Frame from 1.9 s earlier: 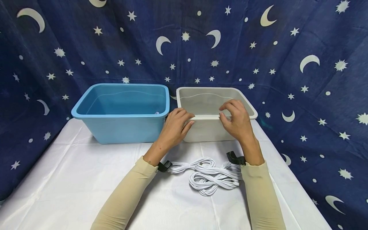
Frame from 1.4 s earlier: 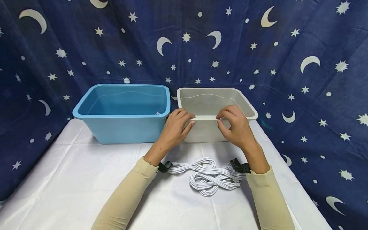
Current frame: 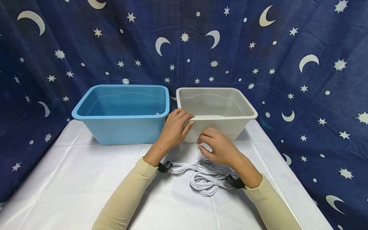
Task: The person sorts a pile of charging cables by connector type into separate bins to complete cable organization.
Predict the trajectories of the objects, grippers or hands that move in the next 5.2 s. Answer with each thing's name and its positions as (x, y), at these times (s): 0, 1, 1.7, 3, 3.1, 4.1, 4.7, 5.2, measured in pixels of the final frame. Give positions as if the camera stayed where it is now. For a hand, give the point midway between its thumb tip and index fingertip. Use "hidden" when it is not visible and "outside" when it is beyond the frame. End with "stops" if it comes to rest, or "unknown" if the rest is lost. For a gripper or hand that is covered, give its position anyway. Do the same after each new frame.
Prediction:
coiled white charging cable: (191, 167) (191, 167) (191, 167) (191, 166) (190, 166) (189, 157) (196, 148) (199, 141)
right hand: (200, 146) (188, 161) (185, 167) (189, 168) (189, 167) (188, 158) (198, 149) (202, 141)

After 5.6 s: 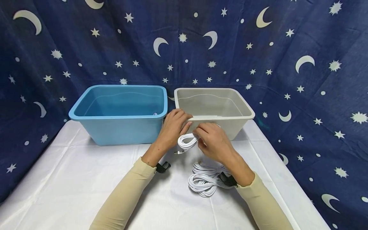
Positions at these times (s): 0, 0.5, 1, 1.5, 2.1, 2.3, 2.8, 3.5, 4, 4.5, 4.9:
coiled white charging cable: (197, 137) (199, 132) (201, 130) (204, 122) (206, 112) (206, 109) (206, 111) (207, 108) (215, 106) hidden hidden
right hand: (200, 136) (201, 131) (203, 129) (204, 120) (207, 107) (208, 104) (208, 108) (211, 107) (218, 106) (218, 108) (219, 111)

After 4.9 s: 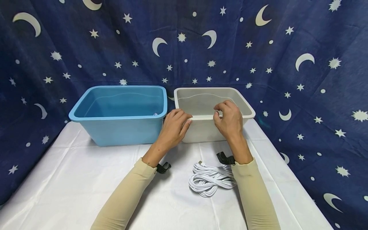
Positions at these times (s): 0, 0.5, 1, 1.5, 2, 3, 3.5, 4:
right hand: (219, 110) (218, 113) (216, 119) (213, 129) (211, 142) (211, 172) stops

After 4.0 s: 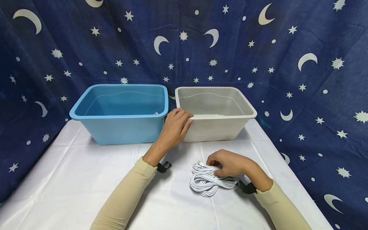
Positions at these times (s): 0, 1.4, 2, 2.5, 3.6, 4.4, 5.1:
coiled white charging cable: (217, 170) (219, 154) (220, 150) (218, 147) (213, 134) (211, 126) (211, 116)
right hand: (213, 172) (216, 156) (217, 152) (215, 150) (212, 135) (211, 127) (211, 117)

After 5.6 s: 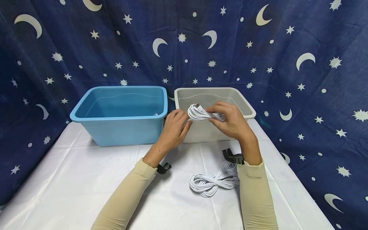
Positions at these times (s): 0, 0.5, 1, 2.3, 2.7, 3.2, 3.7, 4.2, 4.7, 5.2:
right hand: (209, 116) (206, 116) (209, 111) (212, 111) (209, 118) (207, 130) (206, 142) (208, 157) (213, 177) (217, 185)

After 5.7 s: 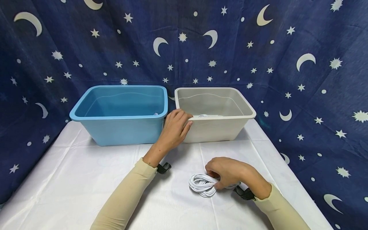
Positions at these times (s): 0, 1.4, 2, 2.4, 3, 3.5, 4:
coiled white charging cable: (214, 181) (214, 172) (215, 166) (215, 158) (216, 148) (219, 140) (218, 126)
right hand: (219, 183) (218, 174) (219, 167) (219, 160) (217, 148) (220, 139) (223, 127)

